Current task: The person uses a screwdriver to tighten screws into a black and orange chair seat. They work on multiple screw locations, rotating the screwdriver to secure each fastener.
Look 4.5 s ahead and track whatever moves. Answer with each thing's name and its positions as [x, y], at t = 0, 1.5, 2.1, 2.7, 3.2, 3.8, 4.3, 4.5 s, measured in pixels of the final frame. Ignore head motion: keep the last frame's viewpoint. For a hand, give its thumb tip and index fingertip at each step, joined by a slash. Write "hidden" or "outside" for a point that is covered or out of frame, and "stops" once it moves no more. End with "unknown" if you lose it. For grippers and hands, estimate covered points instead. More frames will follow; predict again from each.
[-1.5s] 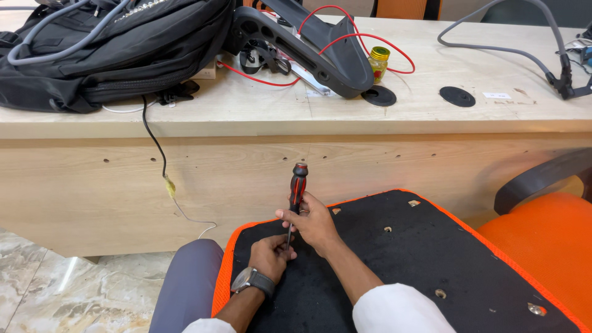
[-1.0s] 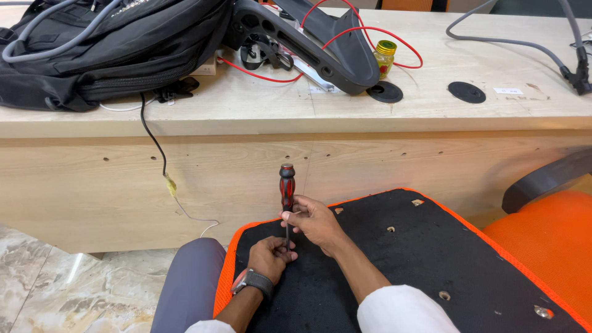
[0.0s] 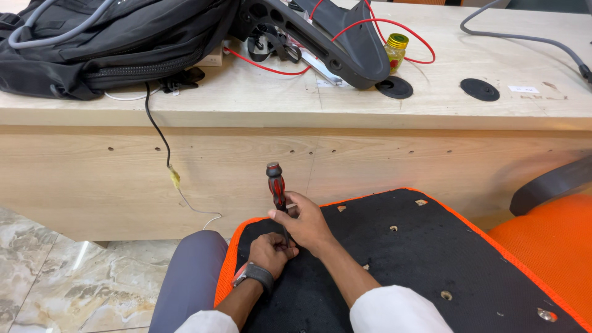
red and black screwdriver: [279, 196] [291, 187] [300, 181] [310, 185] [296, 180] stops
black and orange chair seat: [390, 282] [380, 276] [373, 281] [361, 282] stops
left hand: [296, 252]/[290, 247] [250, 218]/[235, 229] [245, 209]/[240, 198] [288, 243]/[288, 233] [282, 239]/[284, 234] [283, 241]/[281, 234] [282, 245]/[281, 238] [284, 244]/[282, 239]
right hand: [273, 212]/[276, 197] [279, 200]/[284, 198] [289, 189]/[292, 191] [296, 195]/[298, 198] [284, 192]/[285, 194] [278, 172]/[282, 194] [273, 186]/[279, 191] [274, 197]/[284, 187]

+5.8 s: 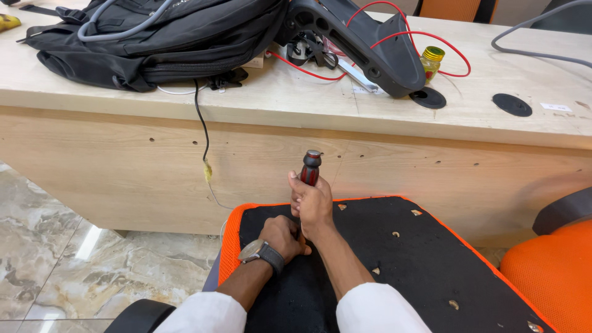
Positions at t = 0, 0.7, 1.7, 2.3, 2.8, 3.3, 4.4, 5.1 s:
red and black screwdriver: [308, 185] [312, 188] [311, 189] [310, 187] [306, 187] [308, 189] [330, 190] [331, 192]
left hand: [307, 252]/[298, 244] [305, 246]/[302, 243] [304, 245]/[300, 242] [305, 249]/[298, 242] [305, 250]/[297, 242] [304, 250]/[296, 244] [312, 246]/[304, 233] [308, 242]/[304, 236]
right hand: [291, 172]/[301, 187] [294, 202]/[301, 195] [295, 204]/[297, 194] [290, 173]/[302, 190] [286, 181]/[293, 194] [297, 208]/[299, 198] [316, 203]/[315, 198] [316, 207]/[313, 199]

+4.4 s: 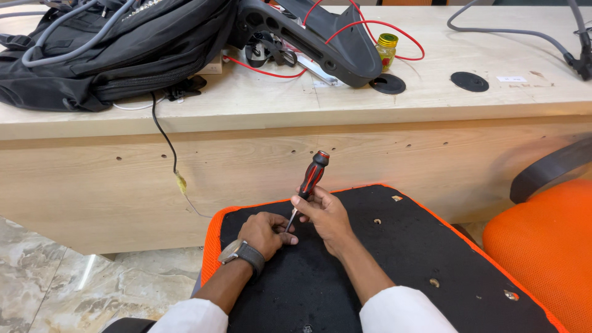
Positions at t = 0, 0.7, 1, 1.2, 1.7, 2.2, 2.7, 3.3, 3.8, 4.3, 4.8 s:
right hand: [295, 199]/[295, 195] [295, 203]/[293, 195] [286, 210]/[289, 204] [291, 211]/[294, 199] [294, 202]/[295, 201] [293, 205]/[299, 184] [288, 202]/[292, 187] [290, 201]/[297, 193] stops

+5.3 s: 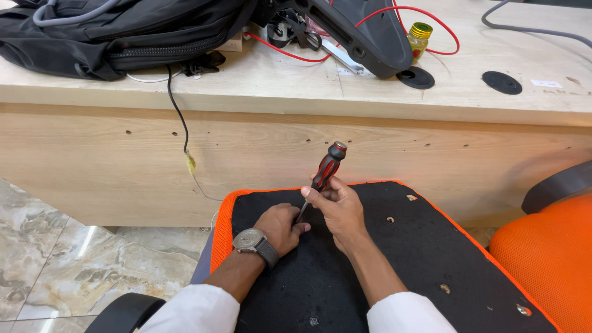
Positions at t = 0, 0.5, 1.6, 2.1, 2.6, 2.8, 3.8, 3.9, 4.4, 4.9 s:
left hand: [308, 226]/[297, 225] [306, 226]/[300, 221] [302, 233]/[295, 226] [305, 223]/[303, 218] [304, 225]/[300, 215] [305, 227]/[300, 217] [307, 230]/[295, 227] [308, 229]/[294, 227] [294, 231]/[297, 225] [302, 233]/[294, 227]

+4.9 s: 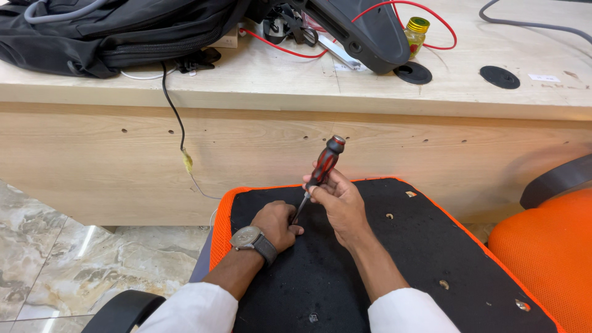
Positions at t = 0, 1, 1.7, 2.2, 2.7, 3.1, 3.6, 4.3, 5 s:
left hand: [301, 231]/[292, 224] [299, 215]/[301, 208] [300, 214]/[304, 202] [304, 216]/[296, 204] [305, 213]/[299, 203] [303, 214]/[298, 204] [302, 218]/[296, 205] [297, 221]/[298, 212] [300, 223]/[300, 212]

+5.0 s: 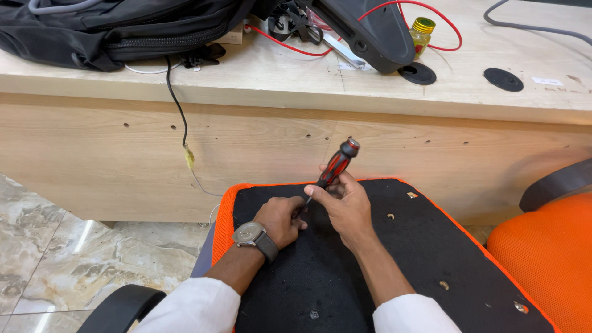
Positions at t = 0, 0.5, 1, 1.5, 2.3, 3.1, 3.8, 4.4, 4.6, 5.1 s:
red and black screwdriver: [330, 171] [329, 170] [333, 173] [330, 169] [325, 168] [334, 177] [341, 184] [343, 187] stops
left hand: [301, 222]/[301, 211] [302, 222]/[298, 213] [299, 224]/[295, 223] [299, 216]/[304, 212] [310, 218]/[297, 214] [302, 223]/[299, 213] [301, 225]/[296, 214] [299, 222]/[293, 212] [299, 223]/[296, 213] [305, 222]/[300, 213]
right hand: [309, 189]/[318, 171] [311, 186]/[318, 169] [312, 185]/[321, 169] [311, 185]/[318, 170] [312, 187]/[314, 168] [305, 198]/[312, 182] [313, 192]/[326, 188] [317, 196]/[331, 188] [317, 200]/[333, 196] [322, 193]/[329, 192]

